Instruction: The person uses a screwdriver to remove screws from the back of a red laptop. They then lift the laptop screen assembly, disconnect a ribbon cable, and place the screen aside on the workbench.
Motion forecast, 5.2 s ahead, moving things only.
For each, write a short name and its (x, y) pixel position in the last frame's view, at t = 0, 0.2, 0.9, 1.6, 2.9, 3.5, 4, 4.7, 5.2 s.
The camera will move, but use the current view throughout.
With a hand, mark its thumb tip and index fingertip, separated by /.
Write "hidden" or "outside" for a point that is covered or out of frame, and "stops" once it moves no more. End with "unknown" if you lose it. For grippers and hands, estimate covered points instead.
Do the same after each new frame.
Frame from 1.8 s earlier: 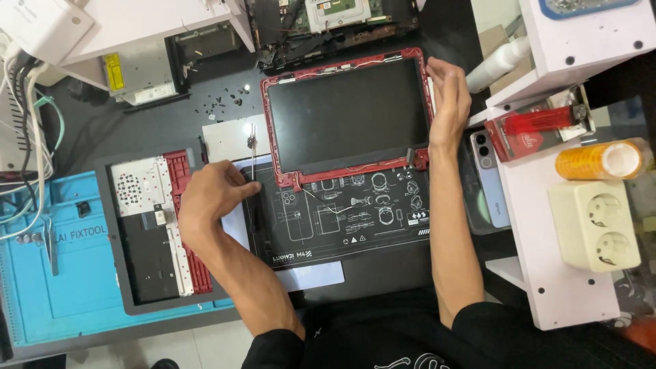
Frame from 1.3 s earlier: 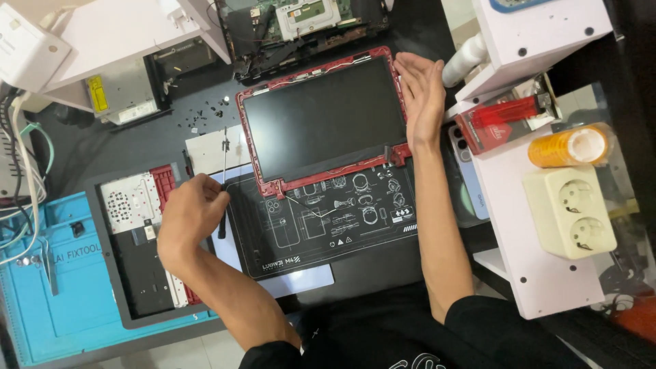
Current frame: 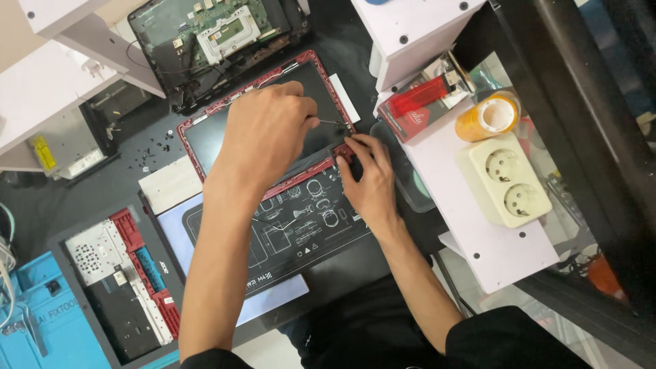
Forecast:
black-handled screwdriver: (316, 120) (321, 118) (329, 116) hidden hidden (360, 123) stops
left hand: (314, 122)/(306, 121) (319, 120)/(309, 120) (321, 115)/(314, 115) (322, 112)/(327, 109) (329, 111)/(338, 100) (341, 104)/(343, 102) (333, 102)/(338, 95) (337, 103)/(334, 100) (333, 108)/(332, 103)

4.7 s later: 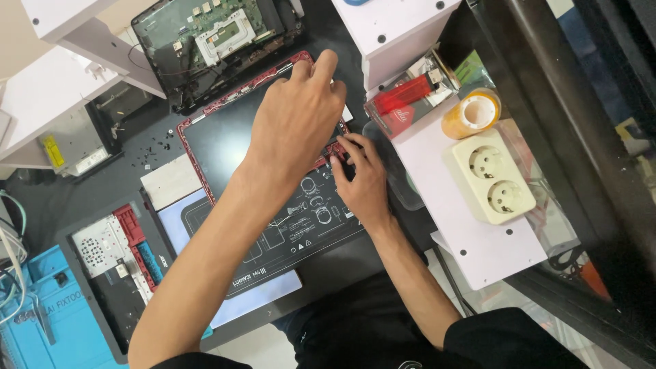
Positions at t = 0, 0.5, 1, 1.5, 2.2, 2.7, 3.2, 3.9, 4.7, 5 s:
black-handled screwdriver: (340, 123) (341, 123) (297, 119) (262, 177) (268, 208) (250, 211) (188, 254) (185, 258) stops
black laptop LCD panel: (238, 131) (238, 131) (238, 131) (238, 131) (238, 131) (238, 131) (238, 131) (238, 131) (238, 148) (241, 146)
left hand: (324, 101)/(320, 98) (319, 106)/(318, 101) (283, 124)/(278, 118) (246, 184)/(241, 183) (253, 220)/(248, 214) (247, 233)/(241, 234) (192, 268)/(188, 277) (221, 219)/(202, 207) (202, 223)/(191, 212) (195, 211)/(182, 202)
right hand: (333, 160)/(339, 137) (333, 159)/(339, 136) (336, 157)/(348, 128) (331, 158)/(327, 150) (320, 177)/(319, 177) (314, 179)/(306, 165) (322, 176)/(322, 149) (327, 173)/(335, 137) (340, 157)/(354, 123) (344, 134)/(346, 114)

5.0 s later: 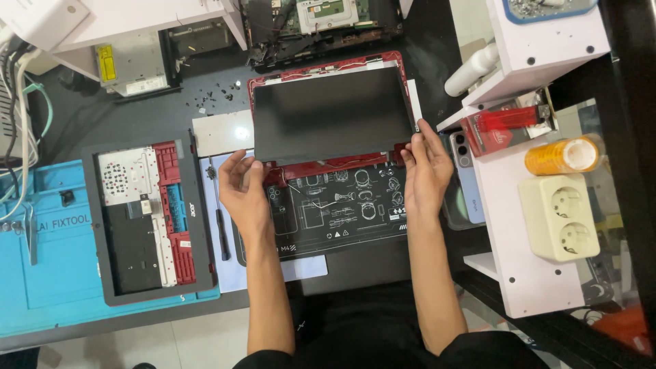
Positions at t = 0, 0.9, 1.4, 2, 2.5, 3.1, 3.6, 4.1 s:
black laptop LCD panel: (333, 116) (247, 150) (150, 214) (148, 210) (143, 201) stops
display cable with connector and black sleeve: (359, 161) (359, 161) (359, 161) (359, 161) (359, 161) (345, 165) (350, 162) (353, 162)
left hand: (257, 164)/(244, 151) (193, 231)/(192, 227) (169, 295)/(169, 295) (179, 295)/(173, 283) (284, 201)/(280, 189) (332, 172)/(333, 157) (333, 165)/(333, 157) (344, 167)/(341, 159)
right hand: (416, 138)/(420, 121) (338, 143)/(334, 118) (182, 144)/(166, 132) (181, 156)/(166, 137) (344, 141)/(341, 121) (359, 168)/(363, 154) (363, 165)/(367, 152) (365, 164)/(367, 152)

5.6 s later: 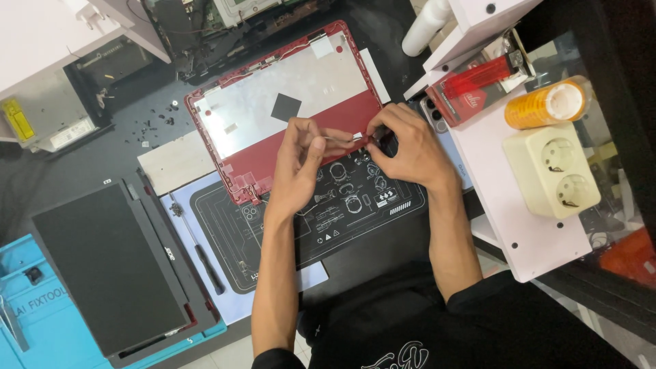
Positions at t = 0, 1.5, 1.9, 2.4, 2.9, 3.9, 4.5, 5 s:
display cable with connector and black sleeve: (343, 140) (370, 115) (376, 111) (382, 112) (386, 108) (368, 97) (342, 99) (325, 98)
left hand: (322, 133)/(318, 137) (366, 112)/(359, 111) (366, 106)/(363, 103) (369, 108)/(367, 103) (374, 103)/(373, 99) (349, 87)/(351, 89) (322, 81)/(328, 88) (304, 84)/(313, 89)
right hand: (372, 145)/(376, 133) (398, 104)/(387, 87) (391, 111)/(386, 84) (390, 111)/(387, 83) (390, 112)/(389, 81) (387, 113)/(385, 85) (381, 113)/(379, 91) (358, 86)/(358, 62)

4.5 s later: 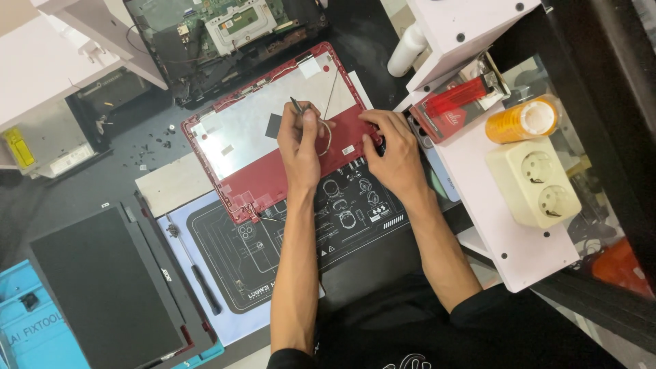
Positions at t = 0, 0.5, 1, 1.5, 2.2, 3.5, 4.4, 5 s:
display cable with connector and black sleeve: (326, 127) (312, 125) (320, 129) (319, 129) (310, 123) (290, 124) (251, 135) (328, 156)
left hand: (310, 109)/(316, 115) (293, 113)/(301, 116) (298, 121)/(304, 121) (297, 123)/(304, 121) (283, 118)/(282, 109) (228, 143)/(238, 129) (209, 211)/(214, 198) (204, 210)/(208, 199)
right hand: (367, 135)/(363, 116) (344, 112)/(343, 91) (316, 72)/(319, 78) (318, 78)/(320, 81) (311, 97)/(311, 98) (285, 123)/(289, 124) (257, 209)/(254, 198) (258, 200)/(243, 203)

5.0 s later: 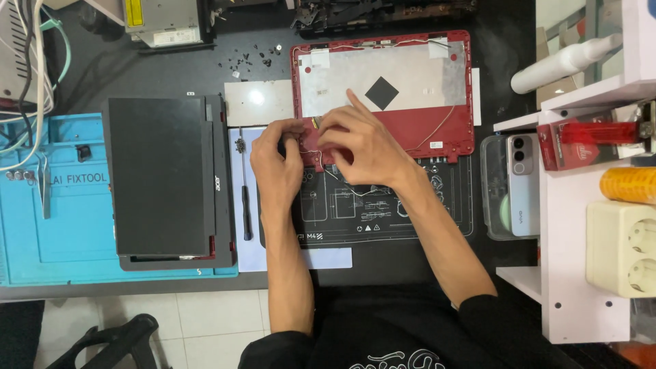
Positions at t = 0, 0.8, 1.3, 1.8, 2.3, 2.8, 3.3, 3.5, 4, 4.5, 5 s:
thin white antenna wire: (346, 184) (327, 170) (323, 159) (327, 141) (332, 134) (335, 121) (332, 115) (327, 112) (287, 91) (263, 92) (283, 101)
left hand: (287, 133)/(297, 124) (291, 132)/(300, 124) (293, 129)/(301, 123) (292, 129)/(301, 122) (291, 129)/(300, 122) (292, 134)/(305, 130) (310, 147)/(308, 141) (297, 140)/(296, 133) (290, 129)/(286, 122) (286, 127)/(285, 119) (310, 136)/(312, 131)
right hand: (338, 148)/(326, 143) (335, 176)/(329, 169) (340, 190)/(334, 187) (336, 163)/(333, 158) (329, 139)/(324, 131) (331, 125)/(327, 122) (332, 121)/(333, 117) (332, 120)/(333, 113) (325, 132)/(322, 119) stops

